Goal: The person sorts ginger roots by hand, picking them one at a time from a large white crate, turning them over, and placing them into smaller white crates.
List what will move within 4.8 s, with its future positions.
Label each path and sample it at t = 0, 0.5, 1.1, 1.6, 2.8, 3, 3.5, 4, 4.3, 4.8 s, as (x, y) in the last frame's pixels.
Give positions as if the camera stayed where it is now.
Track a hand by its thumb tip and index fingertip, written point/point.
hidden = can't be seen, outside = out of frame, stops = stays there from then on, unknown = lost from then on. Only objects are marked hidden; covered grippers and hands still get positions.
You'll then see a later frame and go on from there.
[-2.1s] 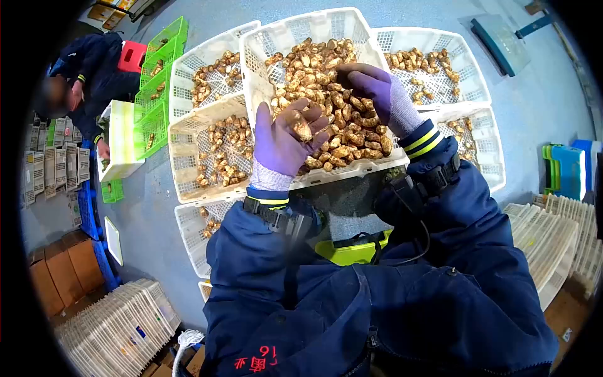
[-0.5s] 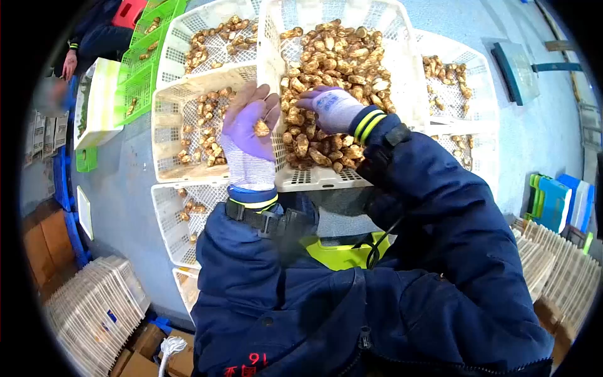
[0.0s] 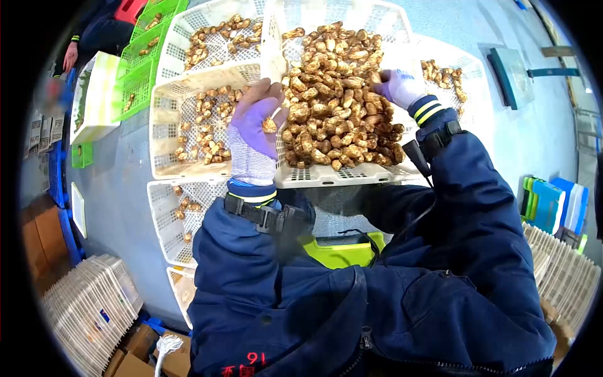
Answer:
tan ginger root: (269, 124) (269, 120) (311, 134) (337, 135) (315, 123) (295, 115) hidden hidden hidden hidden
tan ginger root: hidden hidden (358, 108) (351, 118) (330, 110) (304, 100) hidden hidden hidden hidden
tan ginger root: hidden hidden (381, 94) (437, 97) (435, 92) (431, 84) (378, 110) (293, 110) (297, 108) (327, 101)
tan ginger root: hidden hidden hidden hidden hidden hidden hidden hidden (342, 94) (391, 91)
left hand: (268, 102)/(266, 83) (264, 98)/(261, 81) (317, 111)/(326, 95) (349, 108)/(354, 91) (285, 90)/(331, 86) (252, 93)/(292, 82) (340, 108)/(348, 101) (278, 99)/(282, 88) (291, 98)/(293, 86) (301, 86)/(325, 73)
right hand: (373, 88)/(380, 80) (324, 110)/(323, 99) (363, 106)/(349, 95) (421, 98)/(409, 85) (422, 92)/(405, 80) (433, 86)/(407, 75) (378, 119)/(381, 94) (335, 120)/(327, 107) (341, 97)/(333, 93) (395, 98)/(377, 82)

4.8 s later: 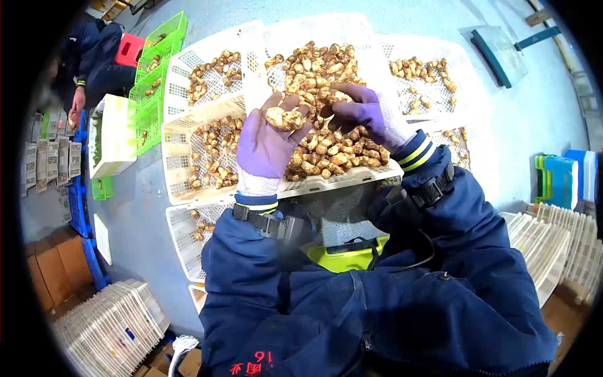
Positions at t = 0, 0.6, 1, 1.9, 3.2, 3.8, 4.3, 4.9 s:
tan ginger root: (284, 118) (291, 119) (280, 121) (287, 111) (278, 132) hidden hidden hidden
tan ginger root: (336, 96) (332, 95) (319, 107) (320, 105) (299, 119) hidden hidden hidden
left hand: (256, 111)/(281, 95) (275, 112)/(283, 101) (259, 111)/(284, 99) (297, 119)/(282, 97) (302, 134)/(291, 115) (248, 116)/(220, 105) (234, 115)/(230, 107) (253, 114)/(254, 106)
right hand: (336, 101)/(326, 92) (337, 107)/(328, 74) (330, 111)/(316, 99) (335, 111)/(317, 85) (334, 104)/(322, 91) (353, 119)/(353, 111) (325, 87)/(319, 80) (354, 126)/(346, 118)

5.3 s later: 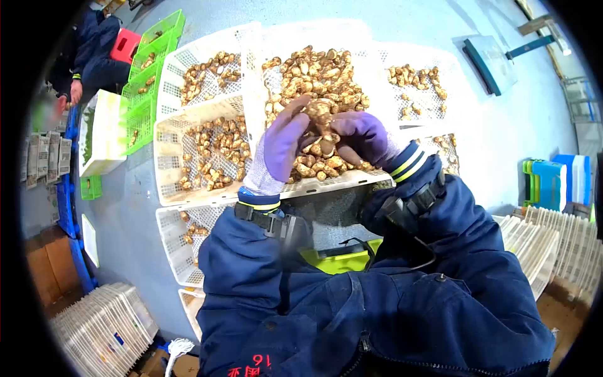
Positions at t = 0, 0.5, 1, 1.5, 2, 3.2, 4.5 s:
tan ginger root: (321, 119) (323, 111) (312, 107) (315, 106) (299, 113) (300, 137) hidden
left hand: (300, 119)/(306, 102) (317, 120)/(320, 95) (300, 114)/(303, 99) (306, 116)/(305, 92) (300, 117)/(292, 93) (288, 108)/(310, 107) (221, 106)/(228, 101)
right hand: (336, 137)/(330, 131) (330, 132)/(323, 129) (328, 123)/(326, 100) (334, 122)/(331, 105) (330, 120)/(327, 94) (340, 110)/(330, 91) (276, 147)/(268, 128)

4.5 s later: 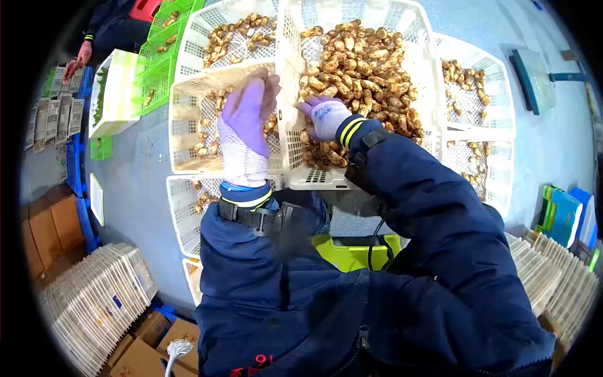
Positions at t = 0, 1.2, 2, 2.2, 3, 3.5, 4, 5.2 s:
tan ginger root: hidden hidden (417, 132) (398, 117) (379, 130) (392, 126) hidden hidden
tan ginger root: hidden hidden (424, 119) (413, 99) (393, 104) (399, 96) hidden hidden
left hand: (253, 79)/(262, 72) (250, 79)/(264, 69) (406, 109)/(415, 105) (382, 89)/(385, 78) (382, 91)/(392, 89) (368, 80)/(407, 70) (403, 118)/(406, 112) (249, 68)/(282, 61)
right hand: (309, 128)/(302, 105) (344, 151)/(338, 131) (426, 144)/(419, 91) (425, 144)/(428, 81) (455, 106)/(455, 75) (470, 131)/(475, 65) (427, 130)/(423, 72) (371, 132)/(360, 122)

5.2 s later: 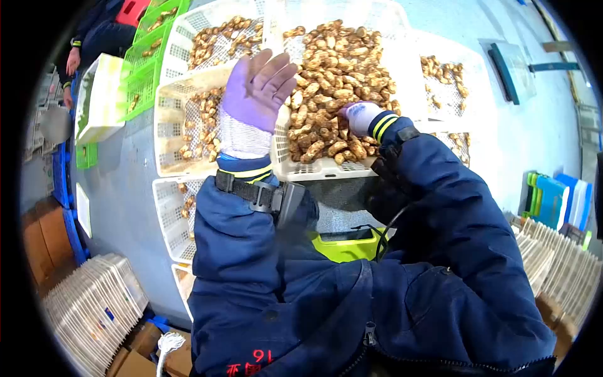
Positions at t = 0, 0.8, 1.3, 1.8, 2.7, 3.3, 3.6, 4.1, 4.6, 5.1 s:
tan ginger root: hidden hidden (415, 83) (429, 96) hidden hidden hidden hidden hidden hidden
tan ginger root: hidden hidden hidden hidden hidden (286, 102) (314, 130) (341, 152) (309, 113) (299, 114)
tan ginger root: hidden hidden hidden hidden hidden hidden (340, 92) (343, 137) (314, 104) (309, 102)
left hand: (241, 59)/(270, 54) (259, 71)/(276, 68) (312, 144)/(314, 133) (337, 125)/(324, 116) (341, 135)/(334, 120) (279, 75)/(293, 79) (315, 99)/(321, 99) (350, 101)/(373, 117) (307, 85)/(319, 90) (294, 88)/(301, 88)
right hand: (354, 125)/(342, 115) (330, 122)/(325, 111) (432, 77)/(407, 71) (419, 97)/(408, 93) (402, 118)/(402, 110) (365, 112)/(360, 102) (348, 88)/(348, 87) (313, 80)/(318, 72) (308, 48)/(303, 38) (313, 76)/(310, 70)

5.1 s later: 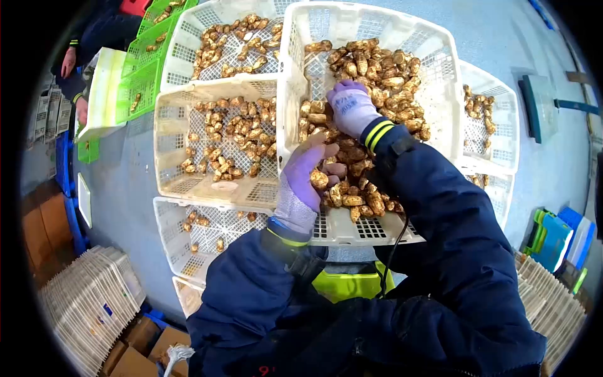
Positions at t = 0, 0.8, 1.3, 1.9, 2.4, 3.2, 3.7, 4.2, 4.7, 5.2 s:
tan ginger root: (318, 179) (321, 181) (322, 181) (318, 171) (328, 186) hidden hidden hidden hidden hidden
tan ginger root: (332, 165) (342, 160) (333, 165) (328, 156) (350, 171) hidden hidden hidden hidden hidden
tan ginger root: hidden hidden hidden (303, 126) (337, 169) hidden hidden hidden hidden hidden
left hand: (315, 147)/(323, 140) (325, 149)/(337, 131) (337, 163)/(338, 142) (312, 124)/(329, 124) (339, 153)/(352, 148) (207, 83)/(246, 73) (409, 208)/(403, 197) (397, 214)/(387, 206) (402, 216)/(394, 202) (393, 221)/(384, 212)
right hand: (338, 112)/(334, 102) (375, 122)/(383, 120) (340, 80)/(340, 66) (328, 122)/(332, 115) (374, 67)/(374, 58) (351, 91)/(338, 72) (345, 68)/(356, 61) (341, 76)/(331, 68) (321, 45)/(319, 39) (319, 108)/(315, 103)

